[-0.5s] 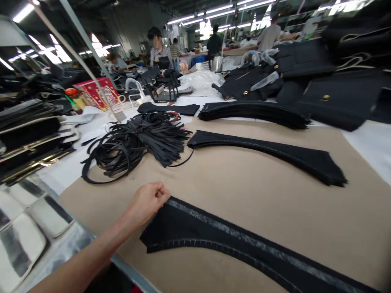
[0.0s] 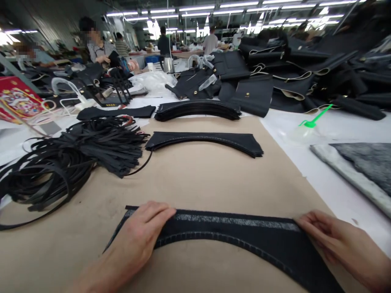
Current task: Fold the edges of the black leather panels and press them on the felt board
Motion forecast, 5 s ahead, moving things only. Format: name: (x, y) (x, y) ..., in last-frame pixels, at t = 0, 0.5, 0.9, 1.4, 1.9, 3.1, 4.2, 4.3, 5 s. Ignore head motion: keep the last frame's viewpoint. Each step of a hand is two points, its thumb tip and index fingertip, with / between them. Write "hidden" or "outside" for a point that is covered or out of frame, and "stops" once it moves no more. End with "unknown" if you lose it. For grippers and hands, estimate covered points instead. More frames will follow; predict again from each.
curved black leather panel: (205, 225) (210, 227) (206, 227) (199, 229) (180, 230) (186, 228) (184, 227) stops
thin black strip: (206, 213) (210, 215) (206, 214) (201, 214) (181, 214) hidden hidden hidden hidden
left hand: (160, 220)/(175, 212) (174, 224)/(191, 218) (175, 224)/(194, 219) (135, 223)/(153, 215) (125, 210)/(131, 208) (121, 223)/(131, 217) (135, 228)/(159, 216) (139, 228)/(159, 218) (146, 230)/(169, 212)

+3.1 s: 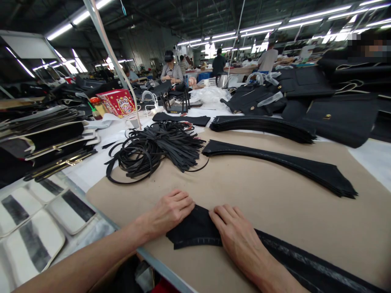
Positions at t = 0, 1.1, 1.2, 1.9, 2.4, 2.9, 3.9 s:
curved black leather panel: (250, 242) (246, 240) (246, 241) (246, 240) (259, 247) (264, 248) (287, 262)
left hand: (189, 210)/(194, 208) (199, 219)/(219, 218) (202, 220)/(220, 220) (212, 225)/(234, 218) (229, 234)/(249, 229) (228, 236)/(248, 234) (270, 254)/(292, 249)
right hand: (219, 224)/(210, 220) (247, 236)/(238, 233) (246, 237)/(239, 234) (246, 237)/(240, 231) (273, 245)/(269, 245) (289, 259)/(277, 250) (293, 262)/(292, 263)

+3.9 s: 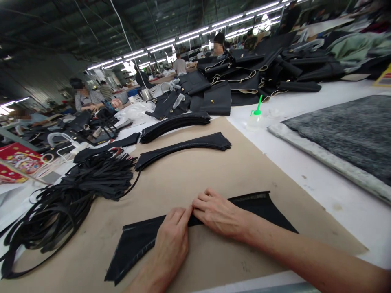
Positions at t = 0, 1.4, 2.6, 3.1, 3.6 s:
curved black leather panel: (194, 217) (216, 213) (281, 233) (262, 215) (236, 209)
left hand: (183, 221)/(195, 206) (197, 217)/(209, 209) unknown
right hand: (197, 215)/(198, 215) (231, 204)/(225, 205) (247, 204)/(233, 201) (259, 204)/(246, 198) (264, 202)/(255, 197)

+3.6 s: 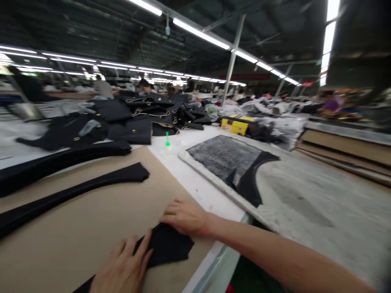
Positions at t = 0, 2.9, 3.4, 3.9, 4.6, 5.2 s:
curved black leather panel: (136, 252) (96, 191) (96, 185) (105, 180) stops
curved black leather panel: (248, 177) (248, 177) (248, 177) (248, 177) (251, 174) (254, 171)
left hand: (138, 255)/(149, 235) (10, 204)/outside unknown
right hand: (166, 227)/(160, 225) (127, 164)/(128, 161) (135, 173)/(132, 162) (257, 193)/(255, 181) (256, 192)/(252, 184) (258, 178)/(259, 178)

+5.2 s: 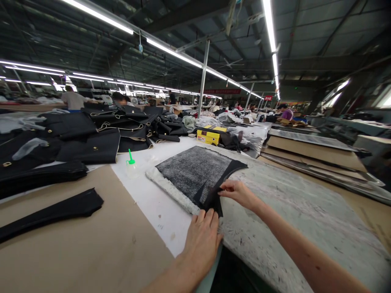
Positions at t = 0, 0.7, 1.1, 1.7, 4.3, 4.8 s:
curved black leather panel: (218, 186) (231, 167) (238, 167) (254, 170) hidden hidden
left hand: (221, 233)/(219, 216) (220, 223)/(219, 210) (220, 216)/(218, 211) (213, 214)/(216, 221) unknown
right hand: (220, 194)/(222, 194) (266, 155)/(267, 160) unknown

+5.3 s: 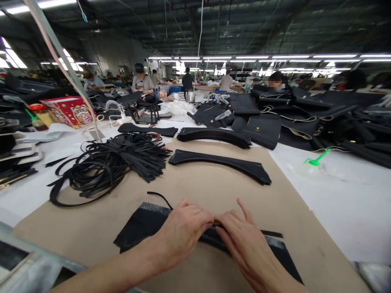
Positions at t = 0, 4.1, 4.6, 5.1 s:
curved black leather panel: (208, 234) (196, 232) (202, 230) (191, 225)
thin black strip: (215, 223) (197, 219) (204, 216) (190, 213)
right hand: (221, 226)/(212, 221) (282, 236)/(292, 253) (283, 237)/(295, 252) (219, 234)/(196, 224)

